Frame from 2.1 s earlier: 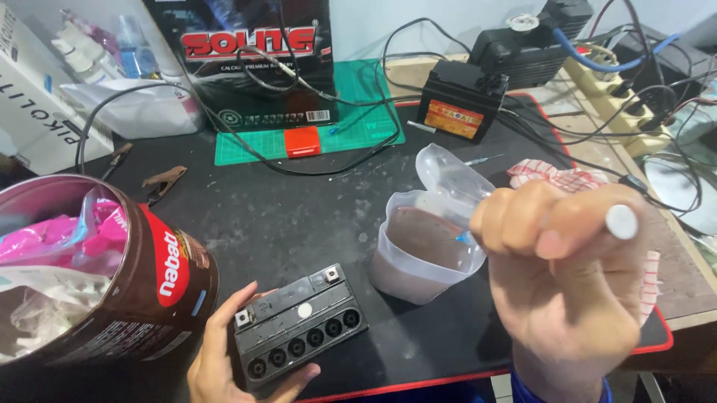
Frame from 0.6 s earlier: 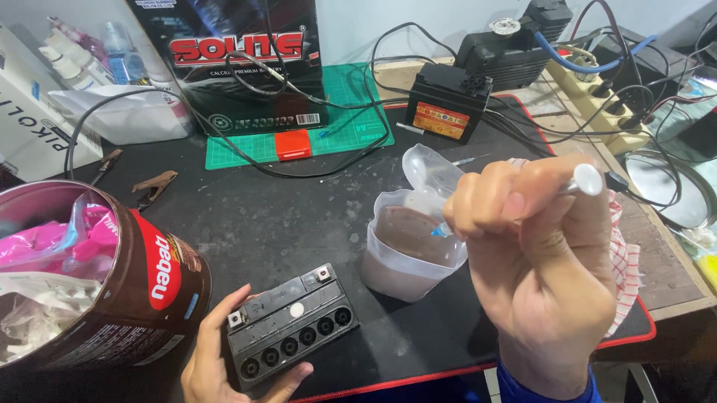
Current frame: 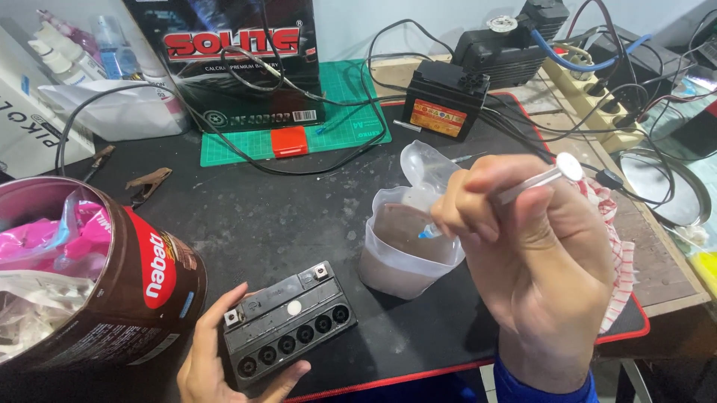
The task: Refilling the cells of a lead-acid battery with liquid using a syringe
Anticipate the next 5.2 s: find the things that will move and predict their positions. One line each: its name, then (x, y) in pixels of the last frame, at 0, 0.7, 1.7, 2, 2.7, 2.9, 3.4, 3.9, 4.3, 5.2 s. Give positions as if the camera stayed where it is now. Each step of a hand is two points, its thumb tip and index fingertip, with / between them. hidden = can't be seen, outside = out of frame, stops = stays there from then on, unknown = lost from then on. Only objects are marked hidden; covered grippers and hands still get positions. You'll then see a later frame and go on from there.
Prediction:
clear syringe with white plunger and blue needle hub: (491, 204) (493, 213) (493, 209) (498, 205) (496, 209) (512, 216) (489, 210) (509, 201) (490, 201) (436, 213)
left hand: (312, 362)/(243, 288) (311, 362)/(242, 288) (311, 363)/(243, 290) (311, 362)/(242, 289) (312, 361)/(242, 290) (311, 361)/(242, 290) (313, 362)/(243, 291) (312, 362)/(242, 290) (313, 361)/(242, 290) (412, 297)/(387, 228)
right hand: (530, 197)/(477, 190) (538, 198)/(487, 232) (533, 199)/(476, 218) (536, 198)/(493, 200) (536, 209)/(484, 232) (556, 211)/(512, 229) (523, 210)/(475, 221) (544, 202)/(496, 202) (519, 198)/(466, 187) (435, 206)/(435, 189)

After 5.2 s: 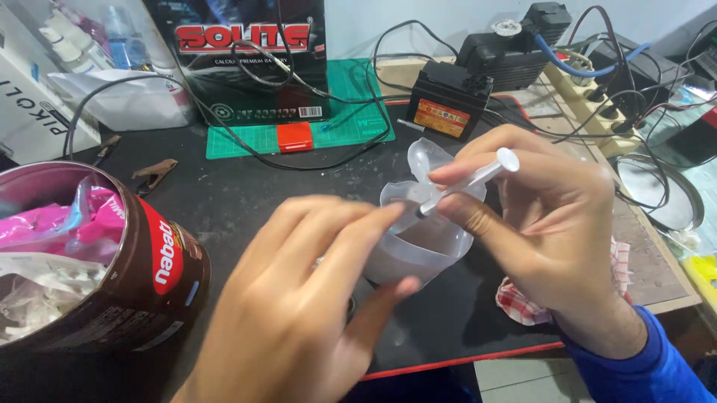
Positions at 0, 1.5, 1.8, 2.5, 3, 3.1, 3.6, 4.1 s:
clear syringe with white plunger and blue needle hub: (439, 200) (461, 212) (455, 211) (474, 189) (465, 196) (464, 199) (466, 206) (467, 209)
left hand: (415, 277)/(392, 212) (445, 220)/(426, 227) (443, 228)/(422, 230) (342, 293)/(321, 247) (441, 220)/(429, 210) (442, 222)/(429, 215) (435, 228)/(430, 225) (435, 228)/(430, 228)
right hand: (437, 195)/(438, 179) (469, 197)/(475, 196) (461, 198)/(470, 196) (485, 171)/(489, 160) (472, 183)/(482, 180) (471, 179)/(483, 180) (498, 180)/(509, 180) (510, 186)/(519, 179)

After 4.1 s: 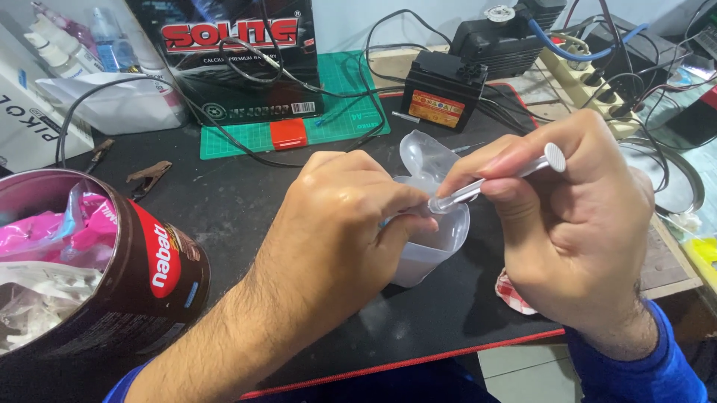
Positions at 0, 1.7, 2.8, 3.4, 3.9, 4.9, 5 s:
clear syringe with white plunger and blue needle hub: (457, 198) hidden hidden (327, 316) (266, 344) (230, 347) (251, 339)
left hand: (427, 219)/(422, 219) (299, 354)/(244, 292) (284, 359)/(234, 297) stops

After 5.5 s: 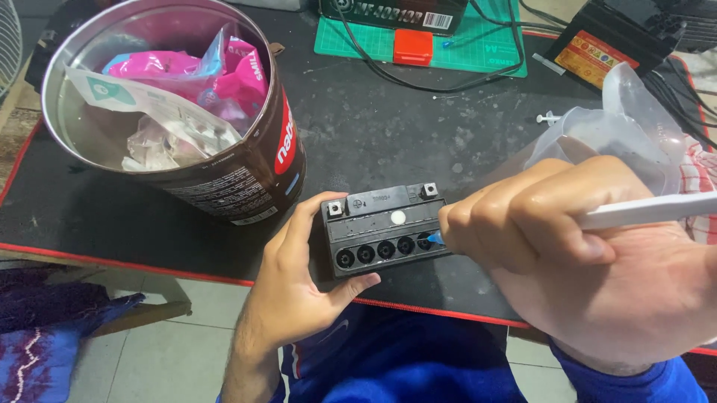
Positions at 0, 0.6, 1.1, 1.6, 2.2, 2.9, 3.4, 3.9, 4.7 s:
clear syringe with white plunger and blue needle hub: (571, 219) (537, 228) (555, 230) (491, 243) (469, 244) (557, 228) (543, 224) (523, 229) (546, 225)

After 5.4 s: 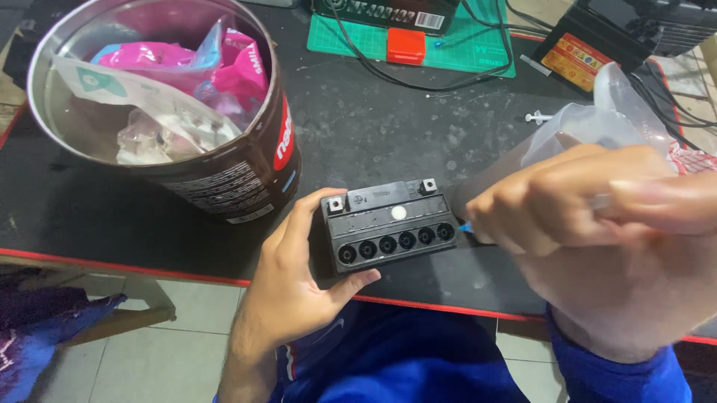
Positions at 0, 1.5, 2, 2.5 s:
clear syringe with white plunger and blue needle hub: (543, 212) (422, 234) (491, 227) (491, 220)
right hand: (640, 197)/(625, 238) (501, 211)/(473, 225) (594, 196)/(562, 215) (592, 197)/(557, 212)

